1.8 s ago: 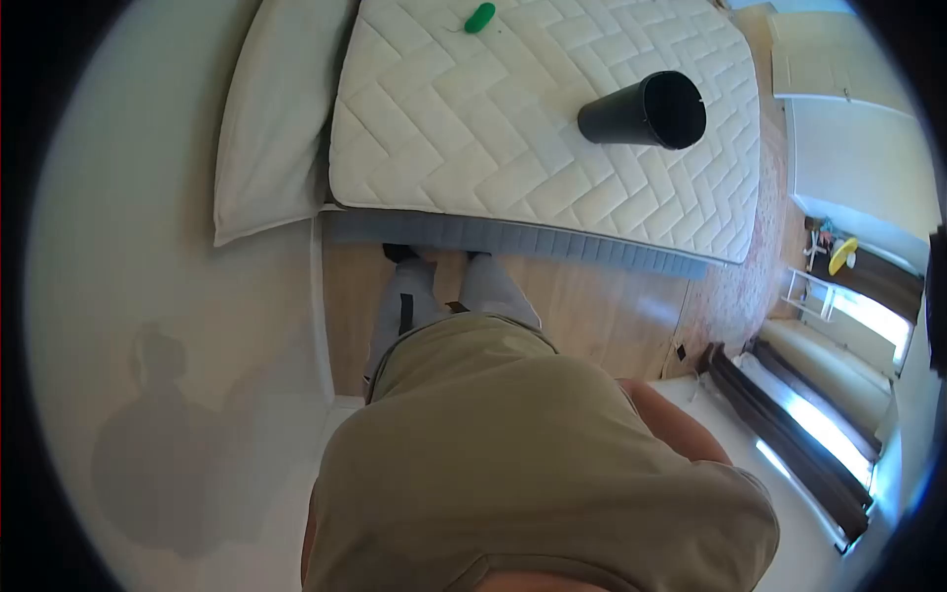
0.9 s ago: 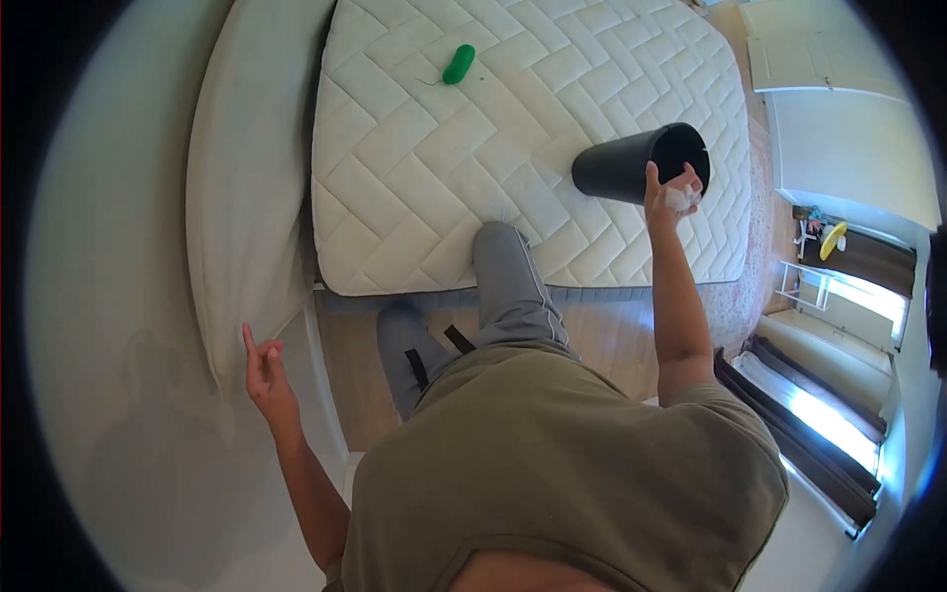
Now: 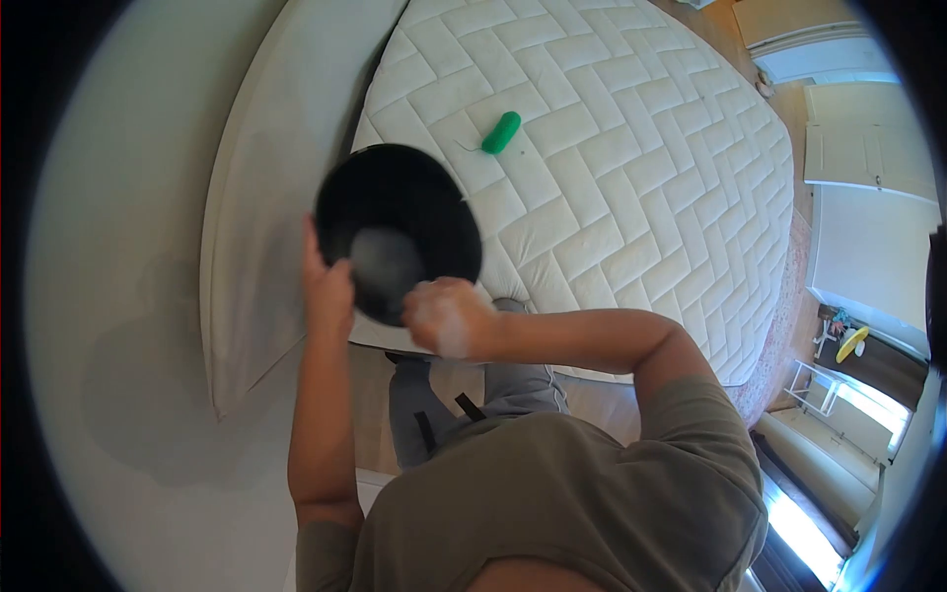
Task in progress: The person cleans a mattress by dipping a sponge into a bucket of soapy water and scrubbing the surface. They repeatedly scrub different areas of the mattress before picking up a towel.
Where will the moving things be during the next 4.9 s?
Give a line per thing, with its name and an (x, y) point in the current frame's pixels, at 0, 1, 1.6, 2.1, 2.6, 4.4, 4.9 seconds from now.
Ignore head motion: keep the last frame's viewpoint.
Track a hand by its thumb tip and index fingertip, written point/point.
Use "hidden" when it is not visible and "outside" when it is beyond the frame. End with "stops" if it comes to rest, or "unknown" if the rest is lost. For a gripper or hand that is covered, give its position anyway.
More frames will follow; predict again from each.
black plastic bucket: (398, 232) (350, 226) (350, 240) (341, 232) (343, 224) (305, 243) (311, 236)
green sponge: (502, 132) (341, 242) (341, 248) (341, 252) (345, 246) (490, 87) (494, 83)
left hand: (358, 256)/(321, 216) (313, 262)/(268, 220) (315, 283)/(280, 238) (297, 268)/(260, 223) (301, 254)/(265, 208) (268, 279)/(228, 267) (276, 268)/(234, 258)
right hand: (423, 333)/(428, 324) (358, 256)/(337, 226) (338, 275)/(328, 260) (369, 278)/(373, 274) (374, 265)/(373, 258) (472, 95)/(478, 82) (473, 89)/(486, 75)

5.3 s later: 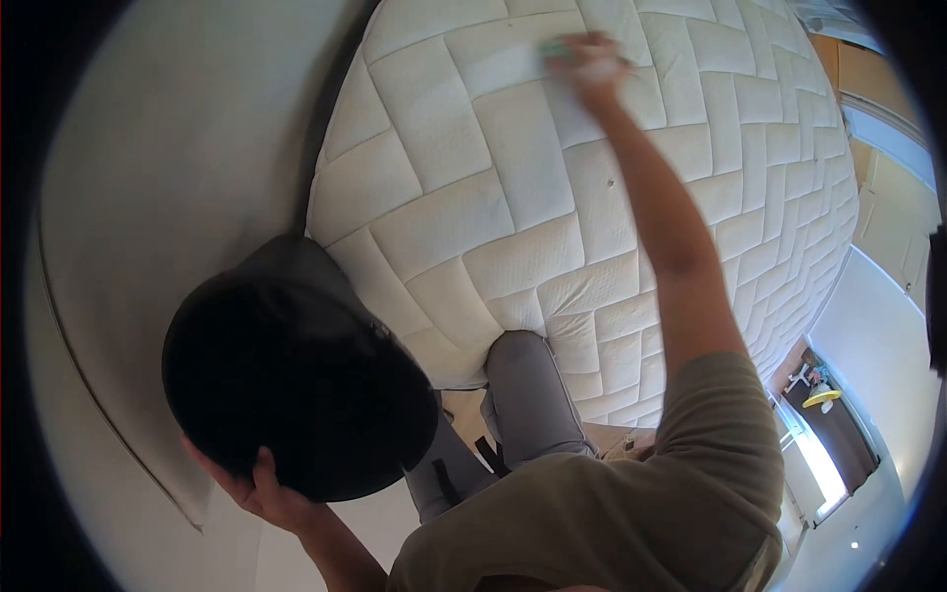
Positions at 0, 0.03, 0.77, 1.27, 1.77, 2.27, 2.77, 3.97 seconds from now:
black plastic bucket: (299, 373) (295, 375) (283, 385) (277, 446) (298, 441) (316, 435) (325, 432) (335, 481)
green sponge: (583, 55) (608, 53) (407, 115) (333, 177) (370, 155) (433, 155) (462, 163) hidden
left hand: (262, 457)/(194, 427) (260, 460)/(194, 432) (255, 468)/(198, 444) (261, 516)/(215, 490) (284, 506)/(234, 467) (307, 504)/(245, 462) (317, 500)/(254, 461) (361, 502)/(306, 482)
right hand: (548, 62)/(557, 44) (576, 55)/(593, 38) (384, 138)/(403, 105) (366, 121)/(326, 135) (411, 120)/(361, 131) (435, 155)/(413, 144) (427, 184)/(443, 159) (381, 431)/(373, 407)

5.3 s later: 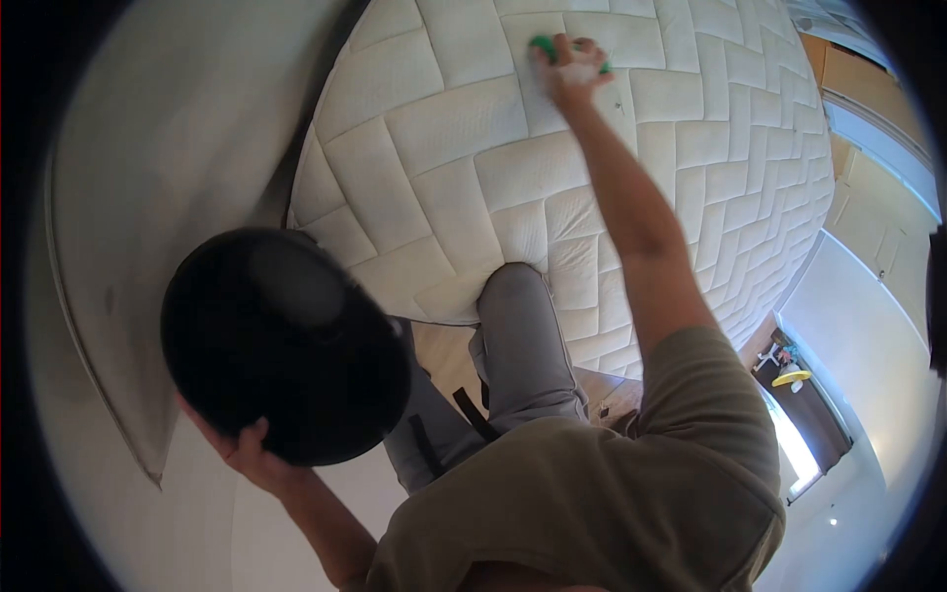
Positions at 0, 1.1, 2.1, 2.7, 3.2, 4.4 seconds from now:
black plastic bucket: (286, 345) (324, 308) (309, 325) (303, 332) (305, 324) (316, 314)
green sponge: (568, 55) (490, 120) (448, 102) (446, 81) (483, 56) (475, 29)
left hand: (266, 426)/(190, 377) (295, 403)/(213, 353) (280, 418)/(203, 366) (276, 421)/(204, 368) (281, 414)/(208, 362) (286, 405)/(211, 362)
right hand: (519, 55)/(526, 52) (474, 130)/(484, 109) (435, 104)/(445, 67) (444, 85)/(443, 57) (476, 69)/(484, 36) (460, 43)/(480, 19)

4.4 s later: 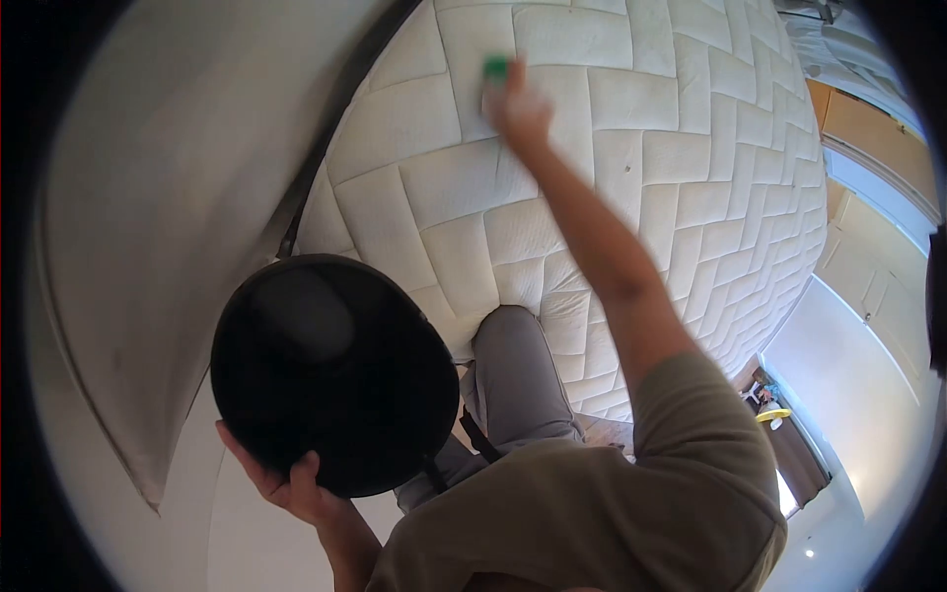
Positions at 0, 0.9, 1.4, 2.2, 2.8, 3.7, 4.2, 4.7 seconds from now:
black plastic bucket: (334, 374) (288, 406) (292, 409) (302, 393) (327, 383) (347, 360) (330, 363) (326, 354)
green sponge: (502, 78) (398, 96) (401, 154) (447, 32) (486, 21) (571, 27) outside (694, 50)
left hand: (307, 462)/(226, 411) (264, 481)/(202, 429) (270, 482)/(209, 431) (278, 480)/(203, 424) (302, 480)/(214, 424) (324, 458)/(222, 389) (306, 462)/(214, 403) (310, 451)/(211, 390)
right hand: (485, 91)/(509, 67) (389, 117)/(404, 85) (399, 157)/(407, 123) (444, 60)/(451, 36) (505, 31)/(503, 15) (569, 24)/(564, 15) outside (665, 36)/(675, 38)

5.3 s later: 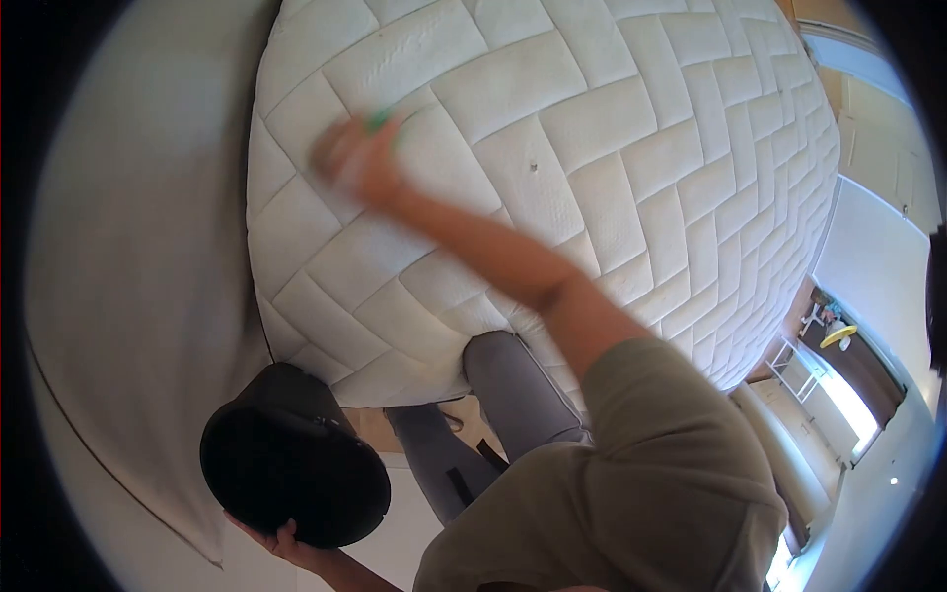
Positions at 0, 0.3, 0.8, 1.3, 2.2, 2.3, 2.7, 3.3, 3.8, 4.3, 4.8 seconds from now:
black plastic bucket: (294, 459) (290, 470) (297, 505) (382, 533) (388, 541) (382, 543) (325, 537) (263, 454) (266, 453) (291, 461) (310, 470)
green sponge: (360, 136) (459, 128) (355, 344) (360, 471) (395, 492) (397, 502) (399, 587) (455, 325) (463, 326) (445, 312) (490, 309)
left hand: (290, 528)/(230, 501) (291, 537)/(236, 513) (302, 548)/(267, 532) (359, 546)/(335, 534) (363, 546)/(338, 534) (357, 550)/(332, 538) (307, 562)/(272, 548) (254, 510)/(230, 492) (258, 512)/(233, 493) (274, 518)/(244, 505) (292, 529)/(262, 513)
right hand: (367, 128)/(346, 137) (446, 132)/(446, 119) (354, 354)/(347, 337) (371, 486)/(367, 465) (400, 505)/(398, 490) (408, 517)/(405, 503) (422, 589)/(400, 584) (451, 328)/(442, 314) (451, 323)/(447, 310) (438, 313)/(433, 302) (482, 306)/(480, 293)

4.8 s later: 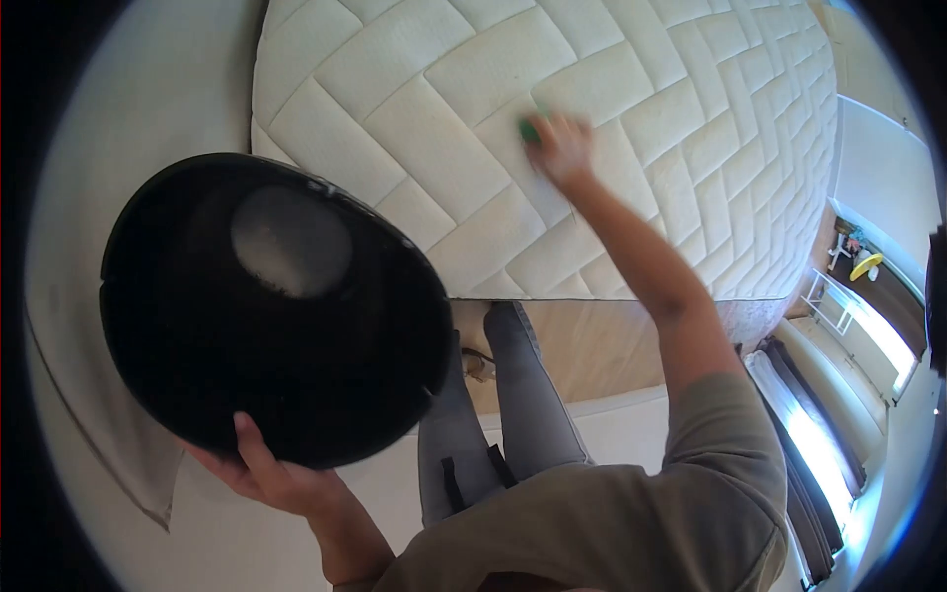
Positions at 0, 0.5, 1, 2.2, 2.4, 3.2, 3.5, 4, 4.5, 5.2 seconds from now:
black plastic bucket: (277, 308) (272, 313) (322, 289) (260, 332) (257, 329) (396, 460) (474, 486) (497, 488) (500, 486) (297, 447)
green sponge: (537, 132) (542, 132) (474, 125) (572, 58) (477, 184) (402, 442) hidden hidden hidden (384, 226)
left hand: (225, 424)/(185, 397) (223, 422)/(180, 397) (285, 412)/(208, 390) (231, 432)/(184, 417) (228, 423)/(185, 406) (386, 491)/(340, 476) (451, 503)/(411, 493) (480, 493)/(440, 485) (481, 488)/(432, 485) (284, 496)/(255, 470)
right hand: (527, 131)/(523, 111) (529, 130)/(527, 107) (468, 130)/(462, 108) (553, 69)/(576, 49) (490, 172)/(485, 148) (428, 450)/(408, 413) (442, 368)/(436, 350) (496, 391)/(487, 375) (564, 407)/(526, 393) (385, 229)/(357, 202)

